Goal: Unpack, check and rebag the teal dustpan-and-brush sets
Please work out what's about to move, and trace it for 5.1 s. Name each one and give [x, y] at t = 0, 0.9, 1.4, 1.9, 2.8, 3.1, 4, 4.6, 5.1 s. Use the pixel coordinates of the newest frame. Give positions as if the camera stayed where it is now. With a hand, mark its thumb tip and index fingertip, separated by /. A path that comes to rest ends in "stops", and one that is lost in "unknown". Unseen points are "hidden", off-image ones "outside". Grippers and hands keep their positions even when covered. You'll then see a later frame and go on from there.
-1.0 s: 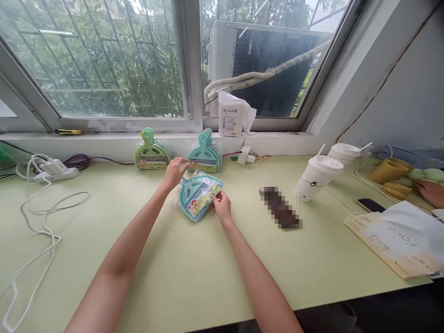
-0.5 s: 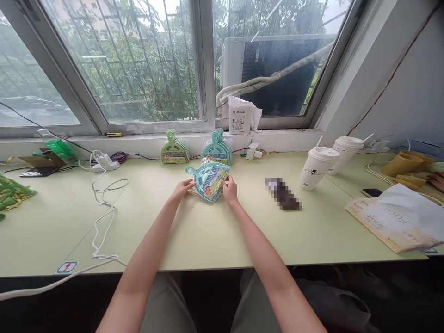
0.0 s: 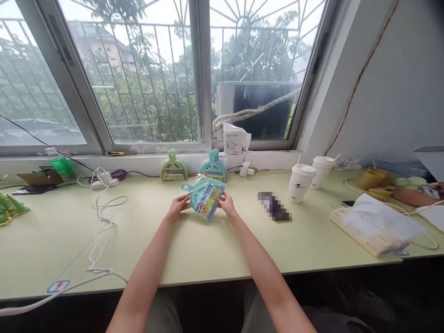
teal dustpan: [205, 197] [198, 198] [207, 203] [203, 202] [200, 211] [228, 216] [223, 219] [221, 206] [196, 192]
teal hand brush: [205, 196] [197, 198] [206, 202] [230, 193] [239, 208] [227, 213] [222, 217] [217, 206] [197, 193]
clear plastic bag: [205, 193] [158, 196] stops
colourful label card: [211, 202] [212, 207] [254, 194] [254, 194] [254, 194] [254, 194] [254, 194] [254, 194] [232, 198]
left hand: [190, 195]/[190, 194] [189, 191]/[190, 195] [197, 194]/[200, 197] [190, 195]/[193, 201] [188, 205]/[186, 207] [208, 207]/[207, 206] [205, 211]/[208, 212] [213, 204]/[217, 200] [193, 198]/[190, 189]
right hand: [213, 197]/[216, 193] [216, 202]/[214, 204] [218, 194]/[217, 195] [233, 185]/[226, 187] [234, 201]/[237, 199] [218, 207]/[219, 205] [213, 211]/[215, 210] [216, 195]/[218, 194] [232, 200]/[232, 198]

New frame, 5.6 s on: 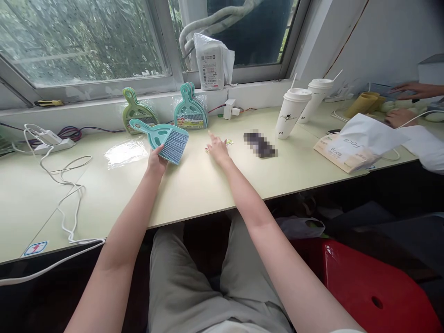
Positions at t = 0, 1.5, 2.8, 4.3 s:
teal dustpan: hidden [180, 142] [187, 152] [179, 147]
teal hand brush: hidden [179, 141] [186, 151] [178, 146]
clear plastic bag: [126, 153] [126, 153] [144, 156] [163, 136]
colourful label card: [223, 143] [184, 148] [191, 151] [180, 149]
right hand: [211, 146]/[207, 142] [189, 145]/[193, 139] [197, 151]/[197, 144] [183, 150]/[187, 143]

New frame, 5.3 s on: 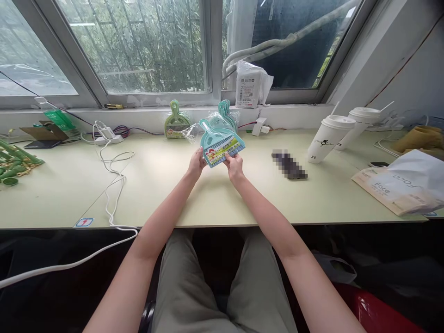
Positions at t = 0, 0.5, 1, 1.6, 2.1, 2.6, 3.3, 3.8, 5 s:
teal dustpan: [220, 144] [222, 143] [223, 140] [219, 142] [206, 150] [208, 144] [222, 139] stops
teal hand brush: [219, 142] [221, 141] [223, 138] [218, 140] [205, 148] [206, 142] [221, 136] stops
clear plastic bag: [214, 135] [216, 135] [218, 134] [215, 134] [203, 143] [207, 139] [222, 133] [221, 135] [221, 139]
colourful label card: [223, 151] [225, 150] [225, 148] [224, 149] [214, 150] [221, 144] [226, 147] stops
left hand: [204, 147]/[208, 148] [216, 154]/[218, 154] [214, 153]/[209, 142] [216, 156]/[218, 154] [209, 154]/[215, 145] [217, 159]/[225, 149] [213, 148]/[217, 146] [213, 150]/[215, 147] [214, 152]/[213, 150]
right hand: [225, 152]/[228, 150] [226, 151]/[229, 150] [226, 151]/[229, 149] [222, 151]/[225, 150] [211, 155]/[214, 152] [215, 153]/[218, 150] [226, 148]/[229, 146] stops

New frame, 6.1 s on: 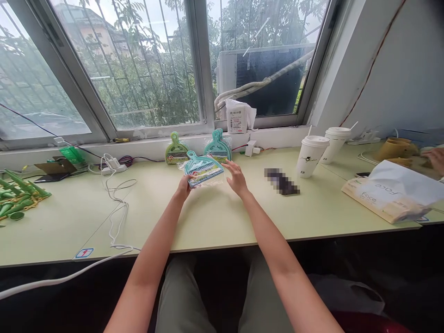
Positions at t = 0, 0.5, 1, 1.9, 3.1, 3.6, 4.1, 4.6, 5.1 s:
teal dustpan: [203, 169] [210, 172] [216, 167] [176, 154] stops
teal hand brush: [203, 167] [210, 171] [216, 165] [176, 154] stops
clear plastic bag: [203, 170] [210, 173] [216, 168] [176, 155] stops
colourful label card: [205, 174] [212, 179] [216, 176] [177, 160] stops
teal dustpan: [218, 148] [218, 148] [218, 148] [218, 148] [203, 136] [204, 137] [191, 159] [179, 157] [181, 158]
teal hand brush: [218, 146] [218, 146] [218, 146] [218, 146] [217, 151] [210, 162] [191, 175] stops
clear plastic bag: [218, 149] [218, 149] [218, 149] [218, 149] [217, 152] [211, 165] [191, 177] stops
colourful label card: [219, 157] [219, 157] [219, 157] [219, 157] [216, 159] [212, 172] [194, 181] stops
left hand: [193, 177]/[193, 173] [203, 182]/[203, 181] [205, 181]/[205, 175] [169, 162]/[165, 161] [170, 164]/[169, 160] [198, 166]/[197, 165] [186, 173]/[187, 172] [184, 174]/[182, 174] [184, 174]/[182, 174]
right hand: [227, 176]/[224, 167] [228, 169]/[228, 171] [229, 173]/[230, 169] [190, 158]/[188, 154] [229, 157]/[230, 156] [227, 163]/[225, 163] [225, 173]/[217, 170] [219, 163]/[216, 160] [223, 159]/[219, 155]

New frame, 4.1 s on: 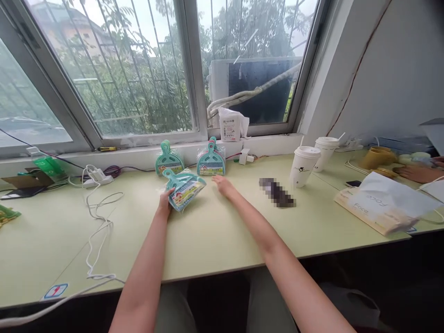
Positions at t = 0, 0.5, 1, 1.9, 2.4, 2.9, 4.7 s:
teal dustpan: [185, 189] [183, 189] [185, 189] [203, 187] [209, 190] [206, 189] [199, 197]
teal hand brush: [185, 188] [184, 189] [185, 188] [202, 184] [207, 188] [204, 187] hidden
clear plastic bag: [185, 190] [184, 190] [185, 189] [202, 190] [184, 183] [158, 197] [158, 197]
colourful label card: [188, 193] [187, 196] [189, 194] [208, 195] [215, 193] [212, 191] [235, 186]
left hand: [180, 186]/[180, 185] [177, 187]/[175, 187] [177, 187]/[175, 186] [190, 187]/[195, 185] [177, 184]/[180, 184] unknown
right hand: [220, 184]/[212, 181] [213, 172]/[211, 169] [217, 169]/[214, 164] [213, 189]/[215, 188] [215, 189]/[219, 185] [214, 187]/[217, 185] unknown

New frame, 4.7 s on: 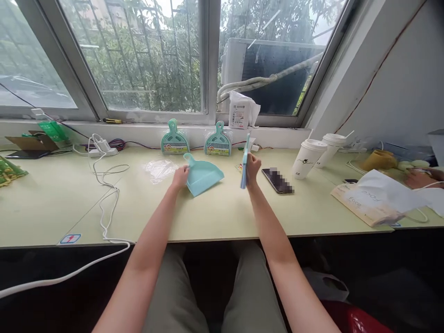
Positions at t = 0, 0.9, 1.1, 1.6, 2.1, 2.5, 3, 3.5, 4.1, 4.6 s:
teal dustpan: [203, 176] [213, 182] [229, 182] [226, 184] [229, 184] [226, 171] [202, 169] stops
teal hand brush: hidden [236, 178] [228, 181] [225, 182] [228, 182] [226, 169] [203, 169] stops
colourful label card: [239, 167] [239, 167] [239, 167] [239, 167] [239, 167] [239, 167] [231, 168] [243, 198] [226, 184] [234, 181]
left hand: [193, 169]/[194, 173] [201, 177]/[197, 183] [214, 178]/[214, 181] [206, 180]/[212, 176] [206, 182]/[210, 183] [223, 175]/[217, 162] [193, 165]/[194, 164] [192, 165]/[191, 165] [196, 165]/[194, 165] [196, 166]/[194, 165]

